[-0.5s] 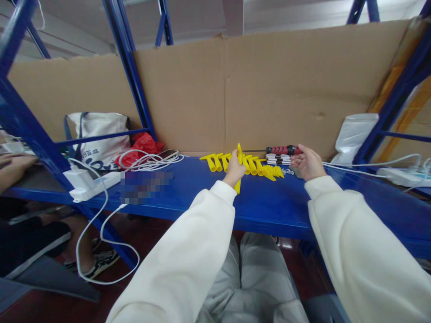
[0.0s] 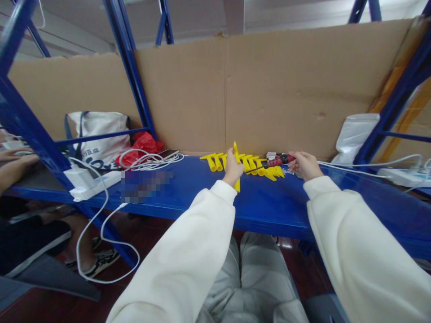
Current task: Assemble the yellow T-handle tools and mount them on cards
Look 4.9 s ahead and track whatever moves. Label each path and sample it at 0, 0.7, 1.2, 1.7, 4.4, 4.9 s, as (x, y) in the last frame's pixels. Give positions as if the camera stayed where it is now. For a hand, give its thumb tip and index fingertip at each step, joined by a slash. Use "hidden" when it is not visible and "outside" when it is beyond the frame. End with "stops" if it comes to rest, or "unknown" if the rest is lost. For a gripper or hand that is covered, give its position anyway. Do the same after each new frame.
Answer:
red and black screwdriver: (271, 163) (257, 176) stops
yellow T-handle tool: (238, 166) (240, 168) (241, 171) (242, 175) (242, 178) (246, 175)
black and white packaging card: hidden hidden hidden hidden (294, 142) (285, 144)
left hand: (239, 165)/(237, 145) (242, 168)/(243, 150) (245, 168)/(248, 154) (246, 174)/(248, 162) (243, 173)/(243, 168) (247, 168)/(246, 165)
right hand: (284, 151)/(291, 156) (263, 177)/(274, 175) (265, 175)/(274, 176) (265, 175)/(274, 176) (296, 152)/(303, 151) (289, 152)/(300, 154)

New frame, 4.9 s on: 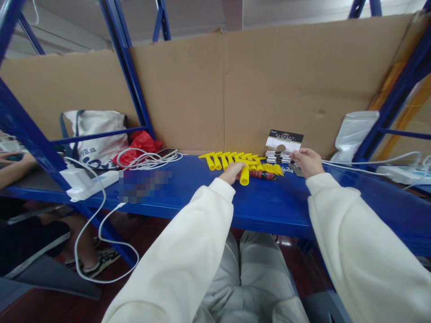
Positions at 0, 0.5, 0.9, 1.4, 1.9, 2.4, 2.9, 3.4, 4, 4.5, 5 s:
yellow T-handle tool: (245, 173) (226, 160) (234, 159) (245, 161) (261, 164) (266, 169) (266, 177) (267, 173) (267, 172) (270, 174) (277, 175)
black and white packaging card: (284, 142) (271, 150) (258, 158) (261, 156) (258, 155) (258, 155) (259, 154) (266, 146) (265, 148) (265, 151) (265, 152)
left hand: (246, 166)/(245, 164) (230, 155)/(231, 153) (238, 156)/(238, 155) (243, 154)/(244, 155) (246, 158)/(248, 156) (248, 161)/(251, 157) (254, 161)/(256, 159) (242, 150)/(247, 153) (254, 160)/(257, 150) (254, 160)/(257, 150) (256, 164)/(260, 154)
right hand: (288, 150)/(299, 152) (277, 155)/(288, 154) (268, 161)/(277, 159) (270, 160)/(275, 160) (266, 160)/(273, 160) (265, 159)/(274, 159) (267, 157)/(275, 158) (272, 151)/(282, 154) (274, 154)/(280, 155) (273, 153)/(283, 154) (265, 157)/(276, 158)

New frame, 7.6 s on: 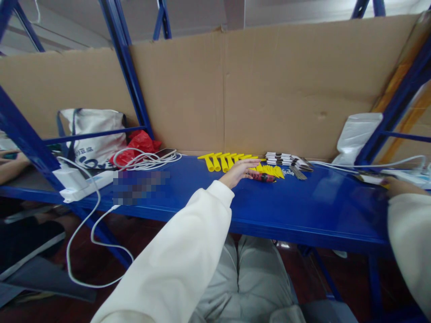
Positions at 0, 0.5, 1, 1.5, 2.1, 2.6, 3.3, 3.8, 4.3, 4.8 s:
yellow T-handle tool: (384, 184) (388, 187) (387, 185) (405, 194) stops
yellow T-handle tool: hidden hidden (258, 164) (258, 164) (256, 164) (257, 165) (262, 159) (263, 159) (242, 163) (248, 168)
left hand: (259, 164)/(263, 161) (259, 165)/(263, 161) (252, 166)/(256, 165) (247, 172)/(254, 173) (245, 170)/(251, 170) (244, 170)/(251, 170) (245, 170)/(251, 168) (244, 169)/(251, 166) (245, 159)/(248, 160) (251, 170)/(252, 165)
right hand: (383, 188)/(378, 188) (384, 185)/(380, 187) (379, 182)/(372, 184) (289, 165)/(285, 169) (256, 168)/(259, 171) (255, 165)/(257, 167) (261, 154)/(262, 156) (260, 154)/(261, 153) (245, 171)/(242, 166) (267, 153)/(265, 154)

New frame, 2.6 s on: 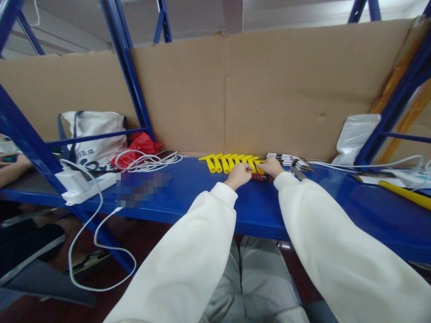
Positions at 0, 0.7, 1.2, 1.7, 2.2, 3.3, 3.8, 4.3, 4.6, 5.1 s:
yellow T-handle tool: (259, 166) (265, 161) (266, 160) (246, 164) (251, 169) (246, 171) stops
gray metal blade: hidden hidden hidden hidden hidden hidden (303, 169) (300, 163) (273, 160) (265, 167)
left hand: (247, 171)/(253, 171) (247, 171)/(253, 170) (247, 170)/(253, 167) (248, 160)/(251, 161) (254, 171)/(254, 166) stops
right hand: (257, 166)/(259, 168) (263, 156)/(264, 157) (263, 155)/(264, 155) (248, 173)/(245, 167) (269, 154)/(267, 155) (276, 161)/(274, 161) (299, 177)/(306, 172) (295, 165)/(301, 167) (275, 161)/(280, 164) (264, 168)/(272, 170)

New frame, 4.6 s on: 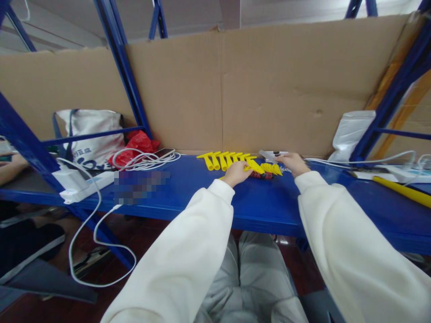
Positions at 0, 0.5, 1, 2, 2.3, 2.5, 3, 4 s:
gray metal blade: (269, 156) (260, 163) (260, 164) (268, 168) (269, 167) (266, 164) (262, 162) (262, 165)
left hand: (251, 170)/(249, 167) (251, 168)/(249, 165) (250, 168)/(254, 162) (256, 172)/(266, 167) (258, 172)/(266, 165) (256, 169)/(262, 161) (253, 166)/(259, 161) (253, 169)/(258, 164)
right hand: (271, 158)/(276, 160) (260, 164)/(267, 166) (261, 165)/(266, 167) (265, 162)/(265, 165) (266, 160)/(267, 164) (277, 164)/(276, 167) (280, 171)/(282, 169) (286, 155)/(282, 154)

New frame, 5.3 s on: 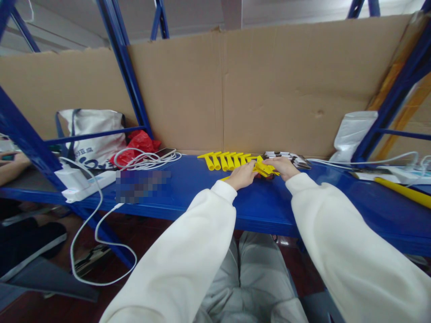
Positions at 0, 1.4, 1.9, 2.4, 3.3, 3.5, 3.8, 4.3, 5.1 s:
small yellow clamp plate: (264, 166) (262, 167) (262, 169) (264, 171) (267, 175) (267, 174) (265, 169) (260, 164) (263, 167)
left hand: (255, 172)/(256, 165) (254, 171)/(256, 170) (254, 172)/(256, 171) (255, 172)/(257, 173) (259, 174)/(262, 174) (259, 174)/(262, 174) (257, 171)/(259, 170) (253, 169)/(255, 165) (250, 169)/(254, 162)
right hand: (257, 161)/(262, 163) (286, 172)/(284, 173) (283, 172)/(282, 173) (275, 167)/(276, 169) (262, 165)/(264, 165) (262, 165)/(262, 162) (260, 163)/(261, 163) (256, 167)/(259, 170) (262, 159)/(263, 166)

